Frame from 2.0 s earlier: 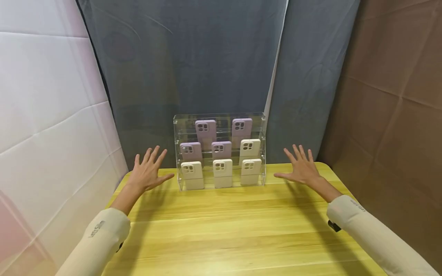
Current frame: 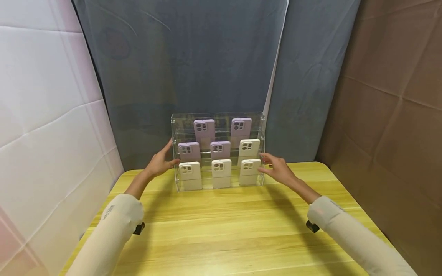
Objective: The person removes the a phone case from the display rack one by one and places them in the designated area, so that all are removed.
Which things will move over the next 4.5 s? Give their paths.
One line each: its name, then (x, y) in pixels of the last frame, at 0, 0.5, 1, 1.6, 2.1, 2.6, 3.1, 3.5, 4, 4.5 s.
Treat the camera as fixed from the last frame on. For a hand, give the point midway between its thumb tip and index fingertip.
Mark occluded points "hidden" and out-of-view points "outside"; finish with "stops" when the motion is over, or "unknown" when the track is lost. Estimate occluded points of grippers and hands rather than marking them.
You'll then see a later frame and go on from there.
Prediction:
white phone case: (249, 172) (249, 172) (251, 172) (251, 165) (250, 161) (242, 168) (228, 177) (215, 180) (201, 188) (188, 197)
right hand: (249, 162) (245, 162) (247, 161) (248, 156) (248, 150) (239, 153) (224, 159) (213, 162) (197, 169) (185, 178)

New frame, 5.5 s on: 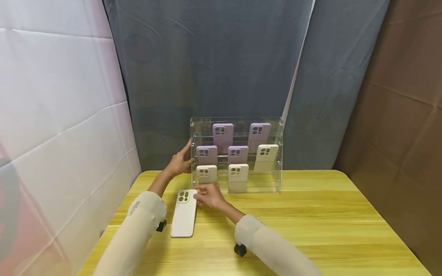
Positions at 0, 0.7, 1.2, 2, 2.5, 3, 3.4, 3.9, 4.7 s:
white phone case: (184, 213) (180, 218) stops
right hand: (184, 192) (182, 198) (181, 200) (182, 202) (186, 200) (198, 195) (206, 192) (220, 187) (239, 179)

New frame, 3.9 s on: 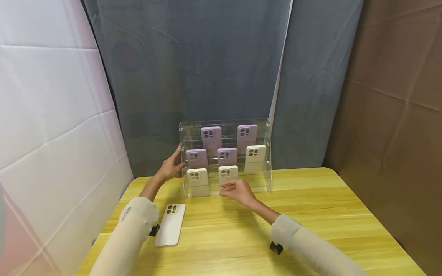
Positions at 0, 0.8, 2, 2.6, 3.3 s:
white phone case: (229, 178) (229, 178) (228, 180) (226, 176) (222, 170)
right hand: (211, 190) (230, 180) (226, 170) (224, 168) (221, 162)

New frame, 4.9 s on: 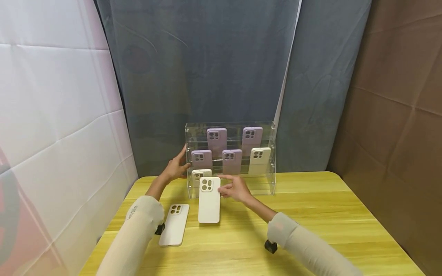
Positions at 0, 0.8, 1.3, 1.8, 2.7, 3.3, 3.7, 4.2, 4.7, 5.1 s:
white phone case: (209, 200) (199, 215) (199, 219) (197, 222) stops
right hand: (209, 182) (200, 197) (200, 202) (197, 205) (198, 205) (204, 188) (202, 178) (200, 174) (200, 173) (203, 168)

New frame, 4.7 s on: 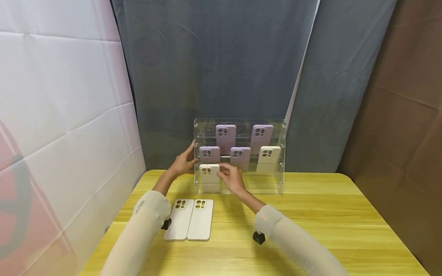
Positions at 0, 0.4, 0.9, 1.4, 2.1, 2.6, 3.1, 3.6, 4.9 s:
white phone case: (210, 178) (212, 174) (216, 169) (218, 173) (221, 195) (224, 206) (222, 212) (221, 216) (222, 219)
right hand: (208, 169) (211, 165) (215, 160) (217, 160) (220, 176) (222, 187) (221, 193) (220, 198) (226, 196)

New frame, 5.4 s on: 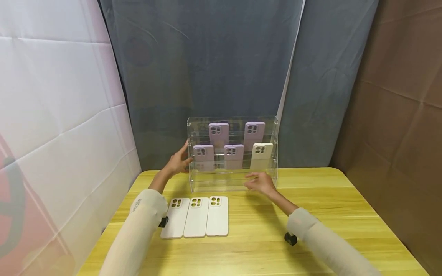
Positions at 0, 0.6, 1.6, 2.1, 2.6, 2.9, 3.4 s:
white phone case: (261, 156) (261, 156) (262, 157) (261, 156) (262, 152) (260, 149) (259, 146)
right hand: (236, 180) (253, 168) (261, 152) (259, 149) (261, 145) (259, 142) (259, 140)

